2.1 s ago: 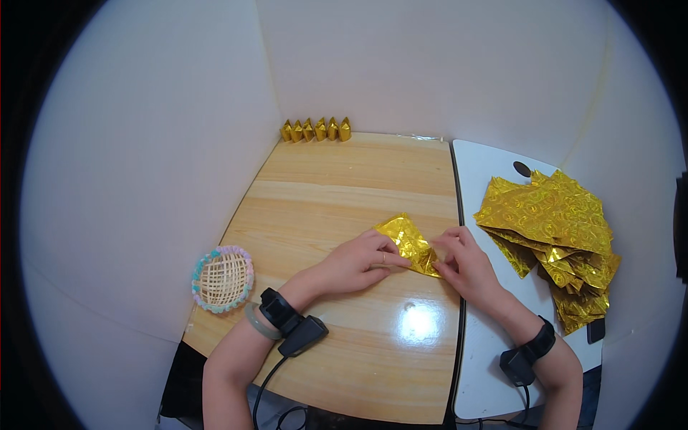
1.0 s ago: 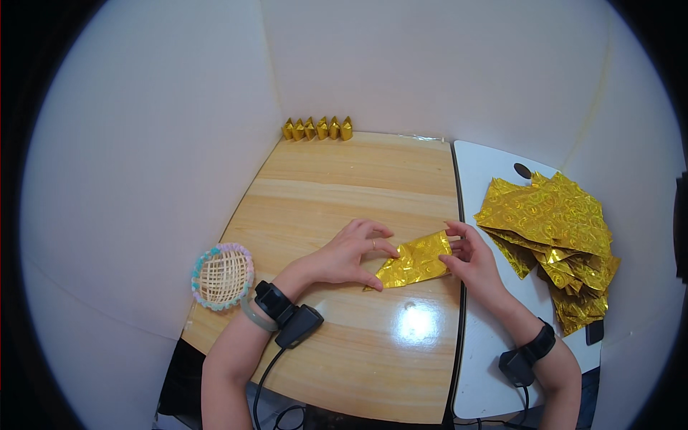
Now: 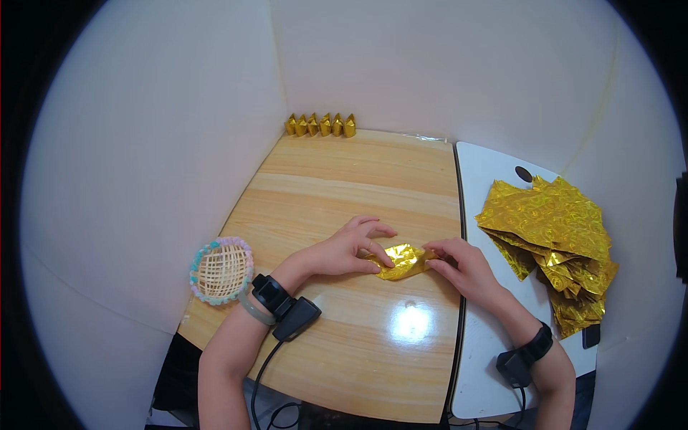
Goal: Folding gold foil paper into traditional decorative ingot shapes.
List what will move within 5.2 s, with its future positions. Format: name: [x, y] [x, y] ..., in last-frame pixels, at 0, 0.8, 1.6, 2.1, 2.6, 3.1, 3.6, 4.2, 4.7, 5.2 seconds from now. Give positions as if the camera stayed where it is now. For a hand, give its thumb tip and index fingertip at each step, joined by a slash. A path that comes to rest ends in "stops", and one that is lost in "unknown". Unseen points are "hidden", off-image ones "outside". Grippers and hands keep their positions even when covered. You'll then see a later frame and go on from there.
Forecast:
left hand: [374, 273]/[391, 267] [380, 271]/[394, 262] [382, 257]/[385, 250] [377, 269]/[393, 259] [379, 278]/[395, 260] [385, 284]/[401, 246] [385, 282]/[400, 247] [381, 286]/[400, 265] [388, 288]/[395, 266] [392, 255]/[391, 253]
right hand: [431, 266]/[428, 249] [424, 262]/[431, 251] [431, 260]/[433, 255] [450, 259]/[440, 260] [455, 260]/[448, 261] [443, 266]/[440, 257] [433, 268]/[434, 250] [437, 265]/[438, 255] [431, 282]/[433, 268] [429, 262]/[431, 252]

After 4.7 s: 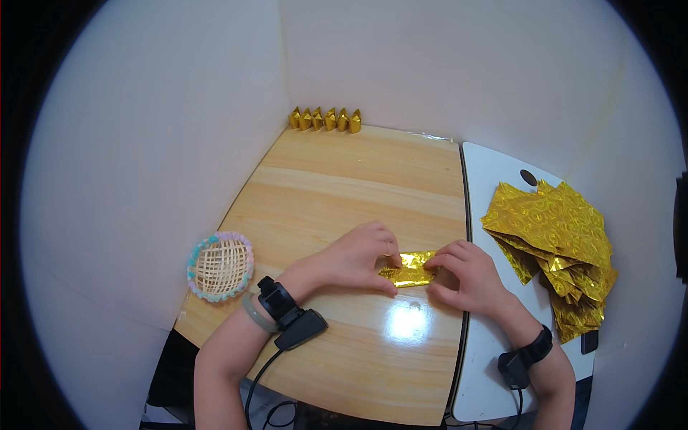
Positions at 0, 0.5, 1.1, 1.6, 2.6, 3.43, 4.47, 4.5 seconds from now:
folded gold foil paper: [410, 270] [409, 261] [412, 263] [421, 262] [425, 263] [414, 280] [405, 264] [405, 264]
left hand: [391, 289]/[398, 266] [395, 255]/[395, 253] [394, 264]/[402, 257] [396, 266]/[415, 255] [396, 268]/[424, 259] [408, 290]/[405, 258] [401, 261]/[400, 251] [401, 262]/[400, 251]
right hand: [434, 283]/[437, 269] [432, 263]/[435, 253] [433, 264]/[437, 256] [438, 262]/[444, 245] [438, 257]/[441, 230] [436, 262]/[432, 252] [427, 272]/[422, 260] [427, 271]/[423, 259]

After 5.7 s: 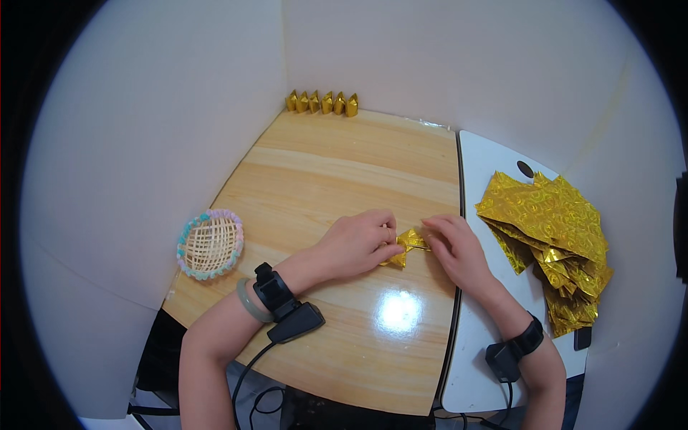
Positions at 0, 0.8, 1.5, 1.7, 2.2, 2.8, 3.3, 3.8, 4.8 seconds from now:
folded gold foil paper: [406, 245] [411, 252] [414, 232] [412, 237] [409, 254] [408, 266] [403, 262] [402, 260] [404, 251]
left hand: [394, 253]/[389, 248] [399, 255]/[398, 249] [405, 233]/[408, 235] [406, 237]/[409, 232] [406, 240]/[404, 240] [399, 262]/[408, 256] [403, 277]/[410, 260] [395, 267]/[408, 252] [398, 256]/[410, 240]
right hand: [428, 248]/[425, 231] [418, 242]/[423, 224] [426, 239]/[432, 214] [424, 243]/[429, 229] [421, 244]/[421, 245] [420, 265]/[427, 246] [416, 268]/[423, 248] [418, 271]/[419, 264] [409, 263]/[417, 257]

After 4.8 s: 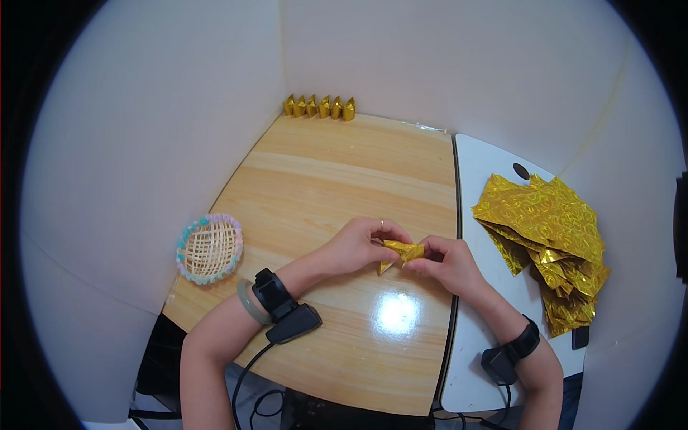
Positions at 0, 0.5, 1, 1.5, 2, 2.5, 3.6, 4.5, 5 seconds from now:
folded gold foil paper: [401, 254] [407, 249] [412, 249] [410, 255] [417, 250] [414, 247] [416, 250] [416, 242] [422, 247]
left hand: [395, 259]/[407, 242] [406, 255]/[415, 236] [410, 252]/[410, 235] [408, 242]/[409, 242] [407, 239]/[409, 240] [404, 234]/[406, 235] [402, 235]/[409, 240] [405, 228]/[412, 220] [404, 233]/[409, 224]
right hand: [406, 266]/[414, 259] [414, 251]/[423, 260] [422, 237]/[426, 258] [420, 242]/[430, 263] [438, 224]/[421, 232] [428, 239]/[406, 233] [428, 237]/[412, 243] [434, 234]/[415, 235] [437, 239]/[419, 217]

